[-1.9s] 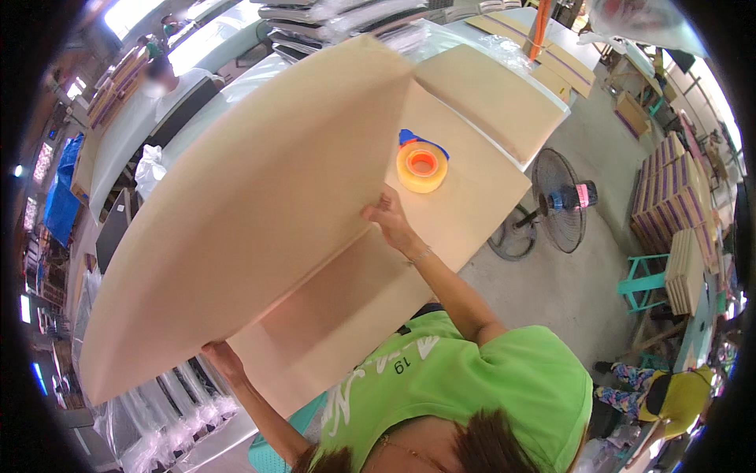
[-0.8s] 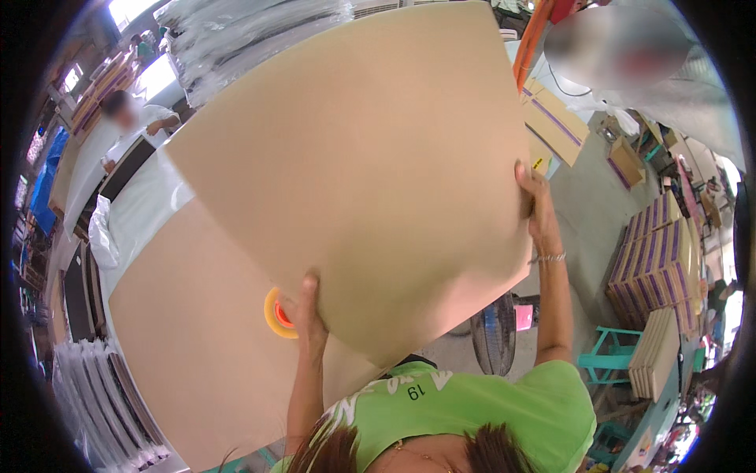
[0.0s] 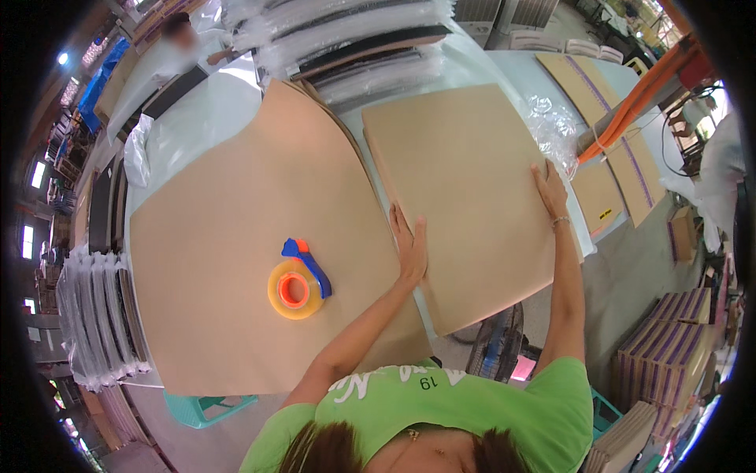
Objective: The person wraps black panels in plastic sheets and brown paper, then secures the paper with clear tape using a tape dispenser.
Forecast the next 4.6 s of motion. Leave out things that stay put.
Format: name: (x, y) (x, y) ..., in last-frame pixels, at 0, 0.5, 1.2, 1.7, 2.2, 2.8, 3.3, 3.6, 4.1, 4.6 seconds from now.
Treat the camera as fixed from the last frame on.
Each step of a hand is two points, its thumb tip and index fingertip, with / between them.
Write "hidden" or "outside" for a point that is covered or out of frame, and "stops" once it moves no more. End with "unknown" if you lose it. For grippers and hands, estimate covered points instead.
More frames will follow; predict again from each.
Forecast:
brown paper-wrapped package: (467, 199) (467, 211) (475, 218) (474, 212) (476, 218) (378, 286) stops
plastic-wrapped bundle of black panels: (65, 317) (65, 317) (65, 317) (65, 317) (65, 317) (65, 317) (65, 317) (65, 317) (72, 345) (88, 396)
left hand: (422, 218)/(394, 206) (419, 221)/(393, 206) (414, 221)/(391, 207) (394, 229)/(389, 218) (390, 252)/(388, 234) (236, 419)/(234, 410) (221, 453)/(218, 447) (180, 443)/(179, 437) (132, 417)/(132, 408) (93, 409)/(99, 397)
right hand: (533, 165)/(549, 158) (533, 168)/(549, 162) (530, 170)/(547, 163) (519, 167)/(536, 161) (504, 189)/(515, 174) (360, 286)/(365, 265) (145, 372)/(146, 364) (94, 343)/(95, 337) (74, 323)/(77, 318) (125, 408)/(119, 397)

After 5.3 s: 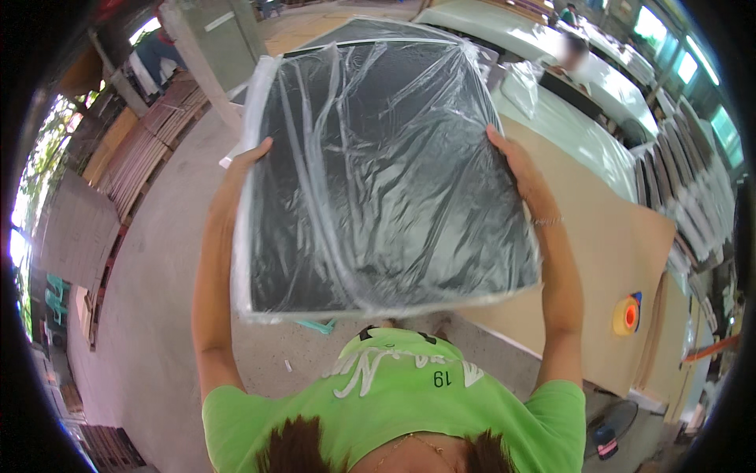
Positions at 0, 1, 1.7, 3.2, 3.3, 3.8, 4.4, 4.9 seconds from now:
plastic-wrapped bundle of black panels: (380, 183) (637, 253) (674, 274) (638, 253) (639, 252) (630, 242) (616, 229) (570, 267)
left hand: (270, 134)/(276, 143) (574, 240)/(549, 208) (671, 178)/(666, 166) (584, 245)/(563, 226) (589, 244)/(567, 221) (584, 248)/(567, 230) (572, 245)/(556, 241) (544, 237)/(532, 231)
right hand: (487, 126)/(475, 141) (651, 313)/(661, 302) (731, 281)/(725, 268) (653, 305)/(652, 298) (652, 304)/(651, 299) (646, 308)/(650, 302) (640, 305)/(645, 303) (603, 283)/(602, 286)

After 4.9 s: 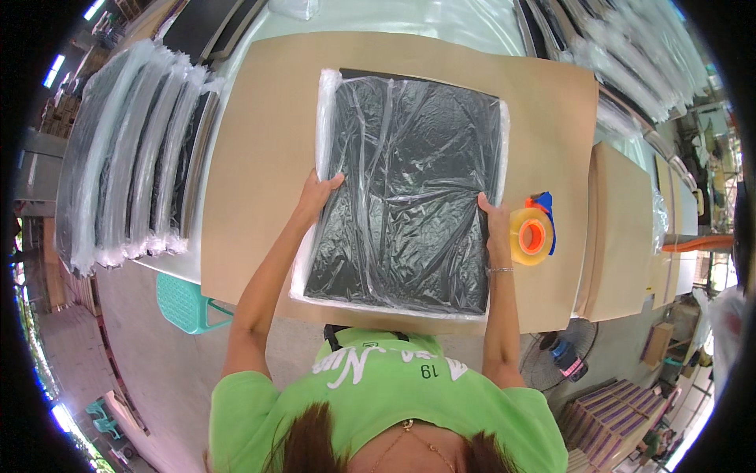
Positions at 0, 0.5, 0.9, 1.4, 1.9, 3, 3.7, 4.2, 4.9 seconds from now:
plastic-wrapped bundle of black panels: (408, 192) (409, 180) (410, 179) (415, 174) (414, 170) (414, 179) stops
blue and orange tape dispenser: (532, 233) (532, 233) (532, 233) (532, 233) (532, 233) (532, 233) (532, 233) (532, 233) (602, 246)
large brown paper sheet: (402, 183) (402, 183) (402, 183) (402, 183) (402, 183) (402, 183) (402, 183) (412, 197) (454, 201)
left hand: (342, 174)/(334, 167) (347, 147)/(340, 146) (348, 144)/(341, 149) (356, 139)/(350, 145) (353, 135)/(345, 139) (283, 205)/(275, 186) (289, 310)/(287, 288) (285, 299)/(285, 290) (548, 334)/(556, 326)
right hand: (480, 194)/(485, 193) (482, 165)/(485, 171) (479, 160)/(482, 168) (485, 157)/(487, 166) (485, 154)/(487, 163) (544, 260)/(560, 253) (532, 301)/(538, 303) (564, 298)/(578, 298) (601, 249)/(611, 243)

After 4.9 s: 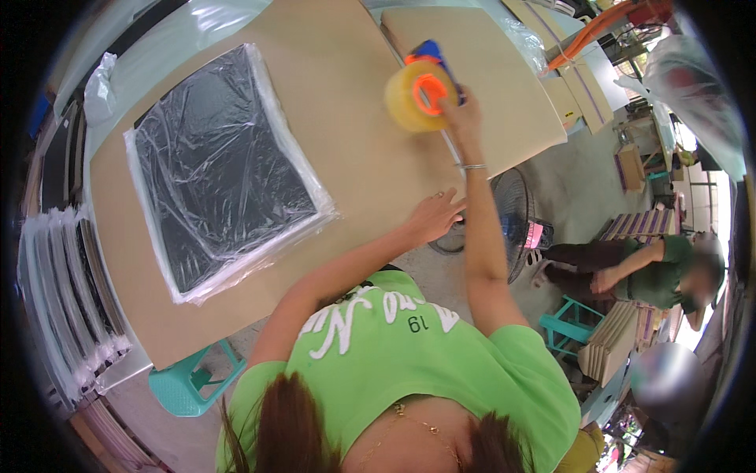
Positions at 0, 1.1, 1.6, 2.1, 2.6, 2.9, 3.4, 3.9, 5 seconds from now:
plastic-wrapped bundle of black panels: (222, 175) (222, 175) (222, 175) (222, 175) (206, 187) (193, 190) (183, 193) (167, 196) (167, 196)
blue and orange tape dispenser: (423, 92) (493, 94) stops
large brown paper sheet: (272, 166) (286, 161) (269, 157) (243, 173) (261, 163) (251, 168) (250, 171) (247, 184) (243, 187)
left hand: (457, 220)/(461, 207) (440, 193)/(431, 197) (425, 206)/(419, 210) (291, 218)/(294, 210) (171, 194)/(154, 182) (181, 201)/(160, 179) (179, 202)/(162, 178) (190, 172)/(159, 170) (184, 184)/(154, 178)
right hand: (439, 97)/(453, 86) (508, 94)/(508, 84) (397, 62)/(406, 63) (320, 73)/(333, 70) (216, 171)/(218, 164) (209, 184)/(204, 172) (206, 191)/(201, 175) (185, 208)/(191, 177) (267, 79)/(266, 65)

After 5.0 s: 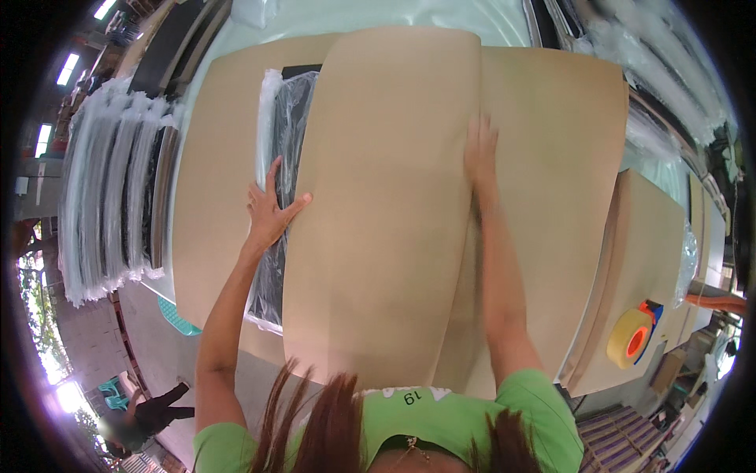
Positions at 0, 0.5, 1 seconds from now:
large brown paper sheet: (366, 201) (343, 226) (347, 235)
left hand: (310, 200)/(276, 160) (310, 200)/(277, 162) (255, 183)/(236, 170)
right hand: (468, 135)/(474, 115) (385, 191)/(400, 155) (356, 193)/(353, 162)

